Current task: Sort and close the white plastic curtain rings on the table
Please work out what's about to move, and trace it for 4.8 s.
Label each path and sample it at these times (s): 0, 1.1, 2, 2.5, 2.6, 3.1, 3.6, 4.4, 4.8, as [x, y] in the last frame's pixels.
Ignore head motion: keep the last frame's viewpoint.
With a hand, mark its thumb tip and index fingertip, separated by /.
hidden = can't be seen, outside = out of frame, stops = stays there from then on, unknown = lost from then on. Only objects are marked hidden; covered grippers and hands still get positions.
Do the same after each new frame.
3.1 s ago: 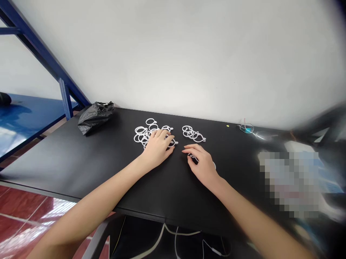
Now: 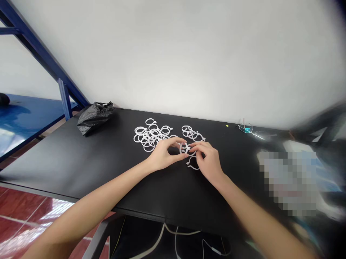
white plastic curtain ring: [184, 149] [174, 142] hidden hidden hidden hidden hidden hidden hidden
white plastic curtain ring: [191, 150] [189, 151] [187, 145] [184, 149] [184, 150] [184, 151] [176, 146] [172, 141] [172, 141]
white plastic curtain ring: [194, 163] [194, 163] [194, 163] [194, 163] [194, 163] [194, 163] [192, 163] [183, 153] [183, 153]
left hand: [188, 156]/[187, 144] [172, 148]/[175, 141] [179, 150]/[187, 142] [187, 155]/[194, 146] [187, 156]/[193, 147] [187, 157]/[192, 148] [177, 151]/[182, 142] [189, 162]/[190, 151] [189, 161]/[190, 152]
right hand: [199, 149]/[189, 154] [188, 150]/[189, 150] [188, 151]/[185, 152] [187, 152]/[186, 147] [188, 152]/[186, 150] [189, 151]/[186, 153] [181, 162]/[186, 158] [189, 150]/[188, 151] [190, 152]/[187, 154]

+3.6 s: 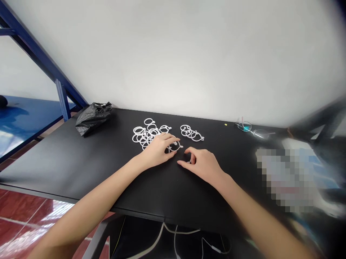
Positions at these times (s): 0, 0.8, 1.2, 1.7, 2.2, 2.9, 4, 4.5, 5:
white plastic curtain ring: [191, 162] [181, 152] [181, 152] [173, 149] [167, 164] stops
white plastic curtain ring: hidden hidden hidden hidden hidden [199, 138] [185, 151] [181, 149] [172, 148]
left hand: [176, 150]/[181, 141] [187, 161]/[189, 150] [187, 161]/[189, 151] [176, 148]/[178, 138] [178, 147]/[177, 140] [183, 154]/[186, 146] [189, 160]/[191, 146] [186, 158]/[189, 144] [175, 145]/[173, 145]
right hand: [180, 161]/[185, 157] [187, 150]/[187, 151] [188, 152]/[186, 153] [196, 140]/[197, 134] [185, 140]/[183, 131] [196, 148]/[198, 138] [193, 154]/[189, 145] [193, 157]/[193, 153] [190, 157]/[191, 153]

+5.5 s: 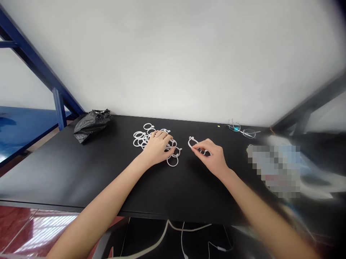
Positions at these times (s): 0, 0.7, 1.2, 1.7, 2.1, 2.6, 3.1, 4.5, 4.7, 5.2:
white plastic curtain ring: [193, 143] [185, 149] [185, 153] [185, 153] [175, 148] hidden hidden hidden hidden hidden
white plastic curtain ring: hidden hidden hidden hidden [198, 151] [197, 147] [189, 152] [178, 153] [176, 151] hidden
left hand: [175, 146]/[173, 141] [191, 155]/[192, 143] [191, 158]/[194, 152] [191, 157]/[194, 151] [177, 146]/[180, 137] [180, 147]/[181, 140] [186, 146]/[184, 158] [190, 158]/[183, 150] [187, 153]/[182, 145] [184, 152]/[182, 144]
right hand: [194, 148]/[193, 151] [192, 151]/[191, 143] [191, 153]/[189, 154] [190, 153]/[188, 152] [192, 150]/[194, 144] [193, 148]/[194, 140] [186, 158]/[187, 145] [187, 157]/[184, 154] [202, 142]/[203, 139] [198, 153]/[197, 144]

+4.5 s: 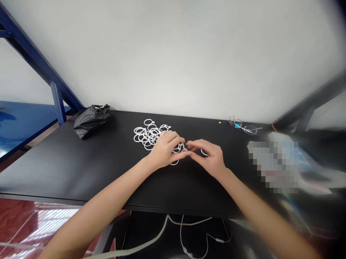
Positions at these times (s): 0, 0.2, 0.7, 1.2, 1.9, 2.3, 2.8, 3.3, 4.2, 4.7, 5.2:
white plastic curtain ring: [206, 151] [206, 151] [204, 146] [187, 144] [183, 149] [183, 151] [180, 148] hidden hidden hidden hidden
pile of white curtain rings: [154, 137] [154, 137] [154, 137] [154, 137] [154, 137] [154, 137] [154, 137] [165, 141] [179, 145] [192, 147] [190, 148]
left hand: [191, 154]/[185, 146] [188, 149]/[183, 140] [186, 147]/[183, 140] [186, 138]/[190, 139] [188, 151]/[186, 148] [190, 153]/[186, 150] [188, 148]/[186, 142] [157, 126]/[151, 119] [179, 141]/[179, 133] [188, 134]/[187, 130] [173, 136]/[176, 129]
right hand: [189, 153]/[186, 149] [203, 138]/[205, 136] [200, 149]/[198, 140] [190, 151]/[190, 144] [190, 155]/[187, 153] [190, 155]/[188, 157] [188, 150]/[185, 149] [171, 159]/[176, 139] [177, 159]/[177, 138] [194, 150]/[196, 129] [196, 142]/[195, 131]

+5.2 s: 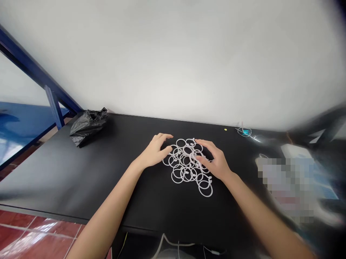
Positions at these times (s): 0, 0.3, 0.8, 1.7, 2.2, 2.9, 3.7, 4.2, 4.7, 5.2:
pile of white curtain rings: [188, 163] [188, 163] [189, 165] [190, 171] stops
bunch of white curtain rings: hidden hidden [188, 161] [197, 152] [197, 150] [187, 150] [176, 155] [177, 149] [183, 167] [187, 161]
left hand: [171, 147]/[174, 139] [174, 160]/[175, 147] [174, 158]/[178, 149] [178, 145]/[177, 137] [192, 161]/[186, 140] [187, 153]/[182, 145] [182, 149]/[176, 136] [166, 131]/[177, 131] [171, 138]/[183, 154] [188, 162]/[188, 150]
right hand: [195, 156]/[195, 142] [197, 153]/[194, 147] [187, 160]/[181, 152] [193, 150]/[193, 147] [194, 151]/[194, 144] [187, 155]/[186, 146] [189, 151]/[191, 154] [194, 160]/[190, 157] [177, 177]/[176, 151] [182, 166]/[180, 157]

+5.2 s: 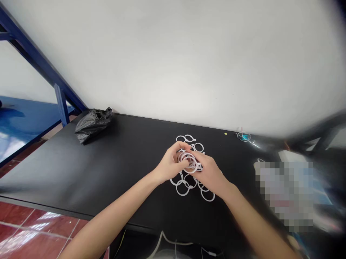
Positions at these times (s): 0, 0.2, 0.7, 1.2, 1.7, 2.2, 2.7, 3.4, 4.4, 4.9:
bunch of white curtain rings: [189, 162] [184, 163] [177, 161] [183, 168] [183, 168] [181, 166] [184, 172] [184, 170] [181, 168] [178, 159]
left hand: [190, 163]/[190, 152] [188, 163]/[193, 153] [193, 159]/[195, 157] [201, 178]/[199, 173] [196, 168]/[201, 156] [194, 170]/[200, 151] [191, 171]/[201, 157] [182, 170]/[195, 157] [191, 161]/[194, 167] [172, 160]/[172, 164]
right hand: [184, 167]/[182, 158] [185, 168]/[179, 155] [181, 175]/[182, 152] [181, 170]/[180, 152] [187, 162]/[194, 161] [177, 182]/[182, 166] [177, 175]/[178, 177] [175, 177]/[175, 175] [180, 185]/[178, 192] [182, 171]/[180, 161]

